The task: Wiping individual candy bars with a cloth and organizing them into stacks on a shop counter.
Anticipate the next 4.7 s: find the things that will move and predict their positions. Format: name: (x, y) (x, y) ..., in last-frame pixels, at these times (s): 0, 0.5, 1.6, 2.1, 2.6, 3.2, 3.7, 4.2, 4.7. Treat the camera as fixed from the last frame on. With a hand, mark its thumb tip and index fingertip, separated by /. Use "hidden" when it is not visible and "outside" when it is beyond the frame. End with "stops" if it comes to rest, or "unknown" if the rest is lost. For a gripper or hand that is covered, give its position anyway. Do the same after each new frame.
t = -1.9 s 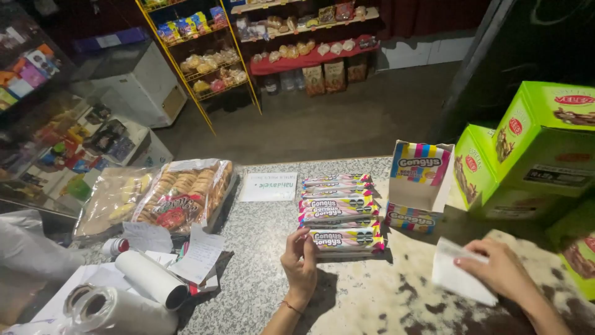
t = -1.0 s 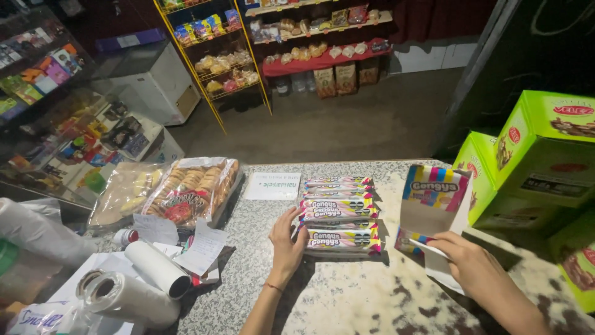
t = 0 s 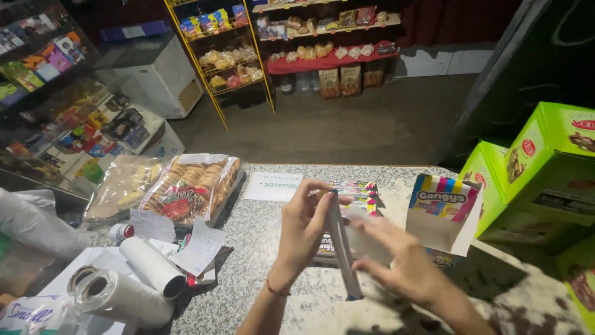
white paper napkin: (368, 242) (374, 249) (364, 226) (384, 212) (378, 204) (412, 187) (391, 212) (384, 208) (369, 215)
Gongys candy bar: (342, 246) (345, 211) (328, 198) (337, 193) (362, 216) (375, 224) (367, 222) (344, 250) (355, 244)
left hand: (333, 194)/(330, 195) (357, 203)/(372, 203) (331, 197)/(349, 199) (346, 200)/(351, 189) (345, 204)/(385, 196) (384, 245)/(391, 220) (365, 216)/(382, 198) (351, 206)/(361, 251) (362, 214)/(372, 212)
right hand: (349, 266)/(349, 223) (369, 239)/(363, 225) (392, 270)/(348, 232) (399, 252)/(374, 219) (406, 236)/(381, 199) (436, 210)/(408, 186) (425, 254)/(402, 202) (398, 244)/(368, 218) (389, 257)/(359, 223)

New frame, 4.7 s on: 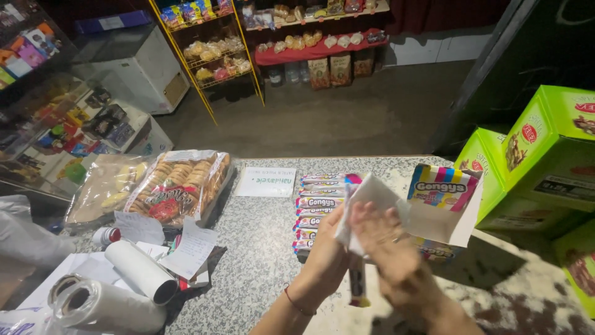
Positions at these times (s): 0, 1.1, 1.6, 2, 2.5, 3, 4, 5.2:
white paper napkin: (370, 210) (362, 226) (368, 227) (424, 218) (498, 237) (479, 219) (503, 190) (388, 196)
Gongys candy bar: (355, 240) (313, 183) (319, 192) (330, 180) (440, 224) (457, 211) (456, 203) (456, 203)
Gongys candy bar: (336, 236) (336, 236) (336, 236) (336, 236) (336, 236) (336, 236) (339, 235) (359, 253)
left hand: (362, 209)/(372, 206) (330, 188)/(350, 184) (323, 190)/(340, 192) (334, 194)/(345, 197) (410, 268)/(415, 255) (371, 254)/(375, 214) (340, 248)/(350, 241) (381, 239)/(396, 202)
right hand: (391, 253)/(360, 219) (355, 252)/(337, 238) (361, 258)/(348, 246) (440, 223)/(418, 226) (479, 197)/(478, 196) (465, 196)/(472, 188) (488, 191)/(496, 172) (421, 228)/(388, 192)

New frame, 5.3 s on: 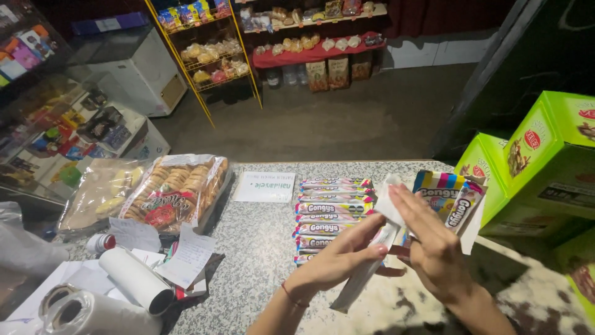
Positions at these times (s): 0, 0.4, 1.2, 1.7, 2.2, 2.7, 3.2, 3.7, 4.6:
white paper napkin: (389, 203) (373, 222) (362, 232) (369, 221) (371, 216) (397, 224) (414, 223) (396, 219) (362, 231)
Gongys candy bar: (366, 263) (351, 241) (344, 232) (327, 202) (309, 199) (355, 212) (384, 274) (350, 269) (340, 251)
left hand: (386, 249)/(401, 210) (351, 208)/(348, 183) (337, 199)/(350, 193) (338, 201)/(357, 188) (297, 186)/(318, 176) (330, 198)/(343, 205) (400, 272)/(400, 227) (372, 221)/(386, 214) (330, 197)/(356, 210)
right hand: (423, 237)/(393, 193) (380, 259)/(351, 233) (356, 267)/(340, 240) (375, 257)/(345, 235) (392, 246)/(362, 227) (409, 241)/(394, 229) (403, 229)/(401, 215) (390, 247)/(369, 224) (355, 265)/(341, 255)

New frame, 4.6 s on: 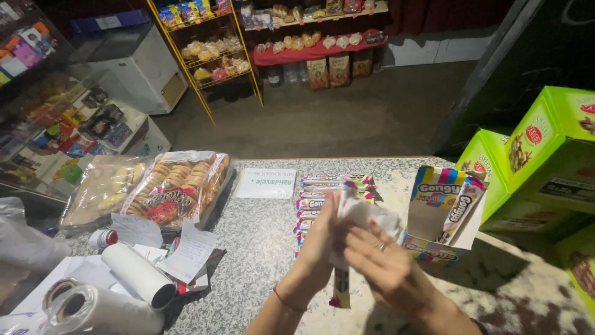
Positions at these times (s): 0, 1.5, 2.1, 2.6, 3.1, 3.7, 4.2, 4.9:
white paper napkin: (364, 225) (391, 221) (464, 262) (472, 219) (488, 209) (478, 210) (482, 184) (433, 195)
Gongys candy bar: (343, 245) (330, 194) (429, 235) (457, 217) (455, 216) (451, 218) (458, 211) (458, 211)
Gongys candy bar: (338, 237) (338, 237) (338, 237) (338, 237) (338, 237) (338, 237) (338, 239) (351, 239)
left hand: (333, 192)/(359, 205) (335, 188)/(349, 182) (404, 258)/(404, 269) (366, 227)/(363, 194) (361, 223)/(353, 185) (360, 229)/(353, 196) (345, 239)/(352, 235) (375, 224)/(363, 189)
right hand: (357, 259)/(344, 250) (380, 252)/(367, 238) (439, 233)/(432, 227) (453, 206)/(460, 196) (448, 191)/(460, 170) (441, 195)/(445, 172) (493, 196)/(492, 158) (442, 250)/(418, 204)

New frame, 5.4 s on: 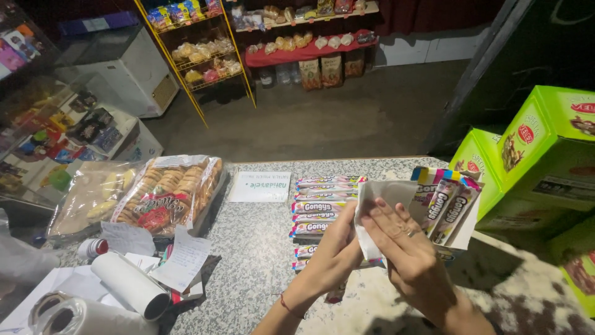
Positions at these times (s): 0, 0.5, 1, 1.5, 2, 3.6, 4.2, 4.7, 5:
white paper napkin: (383, 209) (368, 222) (336, 269) (351, 237) (383, 216) (373, 222) (381, 236) (380, 232) (397, 206)
Gongys candy bar: (348, 247) (358, 262) (317, 220) (324, 184) (305, 185) (322, 197) (307, 196) (363, 223) (370, 242)
left hand: (372, 224)/(382, 213) (358, 209)/(370, 199) (299, 186)/(317, 184) (333, 199)/(345, 184) (308, 191)/(318, 178) (326, 194)/(338, 191) (317, 190)/(319, 176) (331, 209)/(386, 204) (358, 212)/(387, 231)
right hand: (398, 241)/(369, 216) (375, 257)/(355, 229) (356, 293)/(327, 266) (360, 266)/(339, 244) (395, 245)/(385, 224) (369, 252)/(348, 239) (385, 260)/(379, 246) (379, 245)/(357, 232) (413, 223)/(391, 201)

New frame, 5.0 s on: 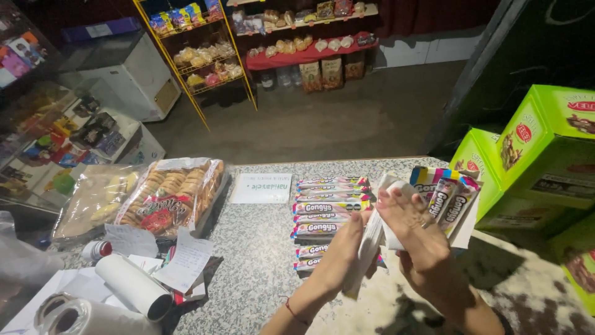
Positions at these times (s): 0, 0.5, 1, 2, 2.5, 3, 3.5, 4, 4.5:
white paper napkin: (395, 207) (387, 217) (419, 200) (521, 226) (484, 242) (488, 216) (474, 191) (394, 207) (386, 209)
Gongys candy bar: (368, 242) (359, 251) (341, 242) (486, 188) (448, 214) (441, 212) stops
Gongys candy bar: (332, 228) (332, 228) (332, 228) (332, 228) (332, 228) (335, 229) (329, 225) (351, 232) (349, 250)
left hand: (356, 212)/(385, 231) (361, 215)/(388, 203) (338, 201)/(333, 189) (337, 204)/(325, 197) (336, 203)/(334, 189) (326, 232)/(334, 224) (322, 229)/(326, 226) (363, 221)/(369, 192) (380, 247)/(383, 196)
right hand: (411, 223)/(389, 201) (396, 231)/(374, 213) (428, 215)/(404, 196) (517, 175)/(522, 167) (463, 203)/(471, 192) (480, 211)/(484, 180) (487, 203)/(465, 171) (411, 242)/(389, 212) (397, 232)/(367, 212)

